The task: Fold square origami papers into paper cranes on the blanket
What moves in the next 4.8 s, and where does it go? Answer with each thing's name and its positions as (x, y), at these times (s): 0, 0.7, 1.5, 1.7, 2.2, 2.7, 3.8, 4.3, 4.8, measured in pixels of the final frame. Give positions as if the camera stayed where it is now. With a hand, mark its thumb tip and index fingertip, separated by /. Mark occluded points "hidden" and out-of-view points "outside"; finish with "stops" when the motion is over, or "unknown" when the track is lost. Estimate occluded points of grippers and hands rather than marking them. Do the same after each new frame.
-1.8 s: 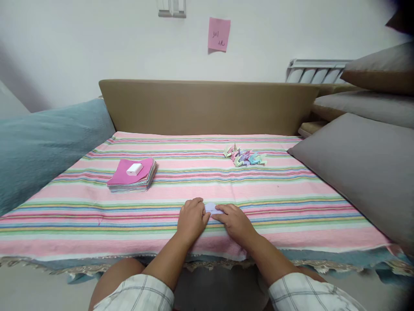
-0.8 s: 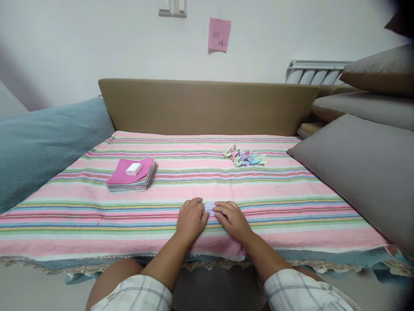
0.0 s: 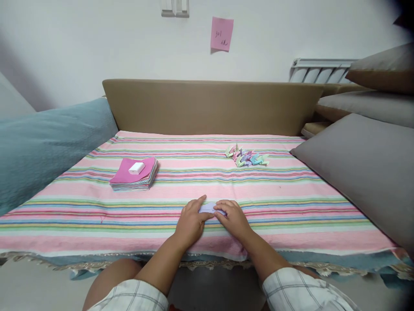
lavender origami paper: (210, 207) (208, 208) (208, 209) (208, 208) (210, 209) (216, 212) (213, 215) (213, 215) (213, 212)
left hand: (204, 216)/(213, 216) (200, 220)/(210, 214) (199, 220)/(205, 218) (203, 222)/(212, 213) (207, 225)/(215, 213) (209, 223)/(215, 213) (204, 220)/(215, 210) (213, 224)/(213, 219) (212, 217)/(210, 221)
right hand: (216, 212)/(213, 208) (216, 212)/(213, 208) (216, 212)/(213, 209) (216, 212)/(213, 208) (219, 209)/(214, 208) (223, 207)/(217, 210) (223, 221)/(215, 218) (221, 218)/(217, 219) (220, 217)/(219, 219)

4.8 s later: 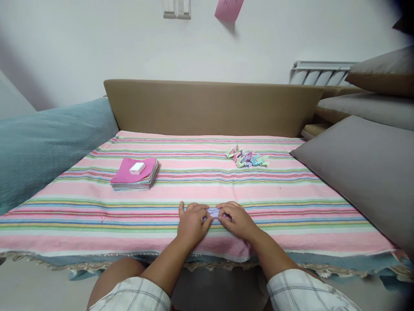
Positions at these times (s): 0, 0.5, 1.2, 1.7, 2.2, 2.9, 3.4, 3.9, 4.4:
right hand: (220, 218)/(219, 219) (219, 214)/(220, 218) (219, 215)/(213, 207) (218, 215)/(211, 209) (219, 214)/(211, 209) (223, 216)/(214, 212) (224, 216)/(215, 215) (225, 218)/(223, 218) (223, 213)/(222, 217)

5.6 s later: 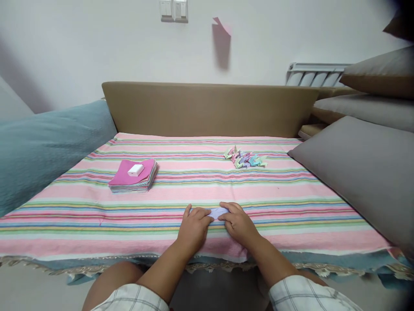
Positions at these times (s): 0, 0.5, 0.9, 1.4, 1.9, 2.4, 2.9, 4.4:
left hand: (207, 221)/(215, 221) (208, 222)/(216, 221) (205, 223)/(213, 221) (211, 218)/(210, 220) (210, 217)/(208, 210) (210, 217)/(210, 212) (210, 217)/(209, 218) (211, 226)/(216, 217)
right hand: (228, 220)/(217, 220) (219, 213)/(214, 205) (218, 214)/(213, 208) (218, 214)/(212, 208) (213, 211)/(212, 207) (214, 213)/(212, 212) (216, 217)/(213, 215) (223, 220)/(220, 220)

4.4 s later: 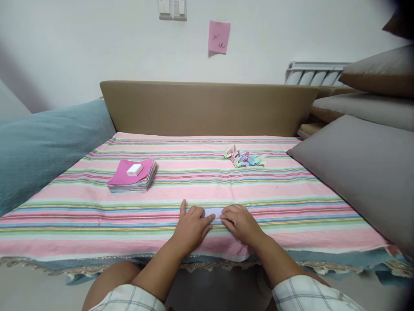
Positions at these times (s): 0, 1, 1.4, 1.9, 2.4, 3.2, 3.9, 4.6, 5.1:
left hand: (210, 226)/(216, 216) (209, 225)/(216, 217) (209, 225)/(216, 218) (208, 223)/(212, 217) (208, 214)/(210, 216) (210, 219)/(208, 219) stops
right hand: (222, 219)/(219, 219) (222, 216)/(218, 217) (225, 221)/(218, 220) (218, 218)/(214, 217) (216, 217)/(213, 214) (216, 211)/(211, 210) (216, 210)/(212, 209) (215, 215)/(213, 215) (215, 218)/(212, 217)

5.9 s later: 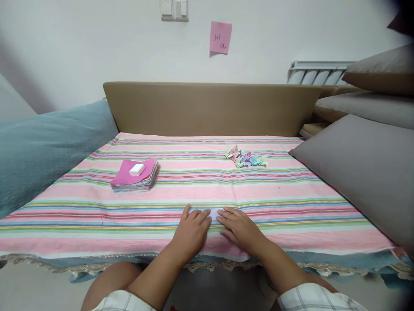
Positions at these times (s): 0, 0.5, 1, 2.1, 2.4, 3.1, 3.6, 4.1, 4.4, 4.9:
left hand: (206, 226)/(214, 221) (213, 224)/(213, 222) (213, 215)/(214, 218) (208, 214)/(208, 211) (210, 215)/(209, 215) (213, 226)/(211, 217) (212, 225)/(216, 213) (213, 225)/(216, 213) (212, 226)/(215, 213) (208, 220)/(212, 217)
right hand: (222, 231)/(214, 219) (233, 227)/(229, 214) (225, 220)/(219, 207) (216, 210)/(218, 208) (216, 213)/(214, 214) (216, 214)/(211, 213) (217, 214)/(211, 205) (217, 210)/(210, 201) (221, 204)/(214, 198) (220, 220)/(213, 219)

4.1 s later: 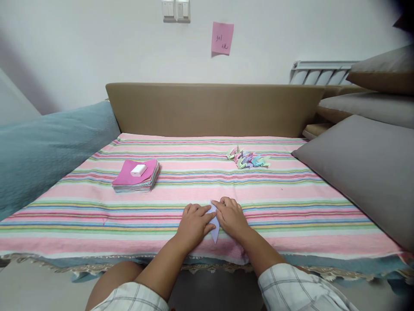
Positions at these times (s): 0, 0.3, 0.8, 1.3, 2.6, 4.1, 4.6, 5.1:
left hand: (214, 227)/(218, 214) (214, 227)/(217, 215) (209, 221)/(214, 219) (209, 231)/(214, 219) (210, 217)/(209, 219) (211, 214)/(208, 212) (212, 214)/(214, 208) (211, 214)/(213, 208)
right hand: (218, 211)/(211, 202) (223, 205)/(216, 200) (221, 222)/(214, 221) (221, 223)/(215, 220) (217, 214)/(217, 217) (218, 212)/(219, 214) (218, 212)/(216, 207) (217, 212)/(213, 202)

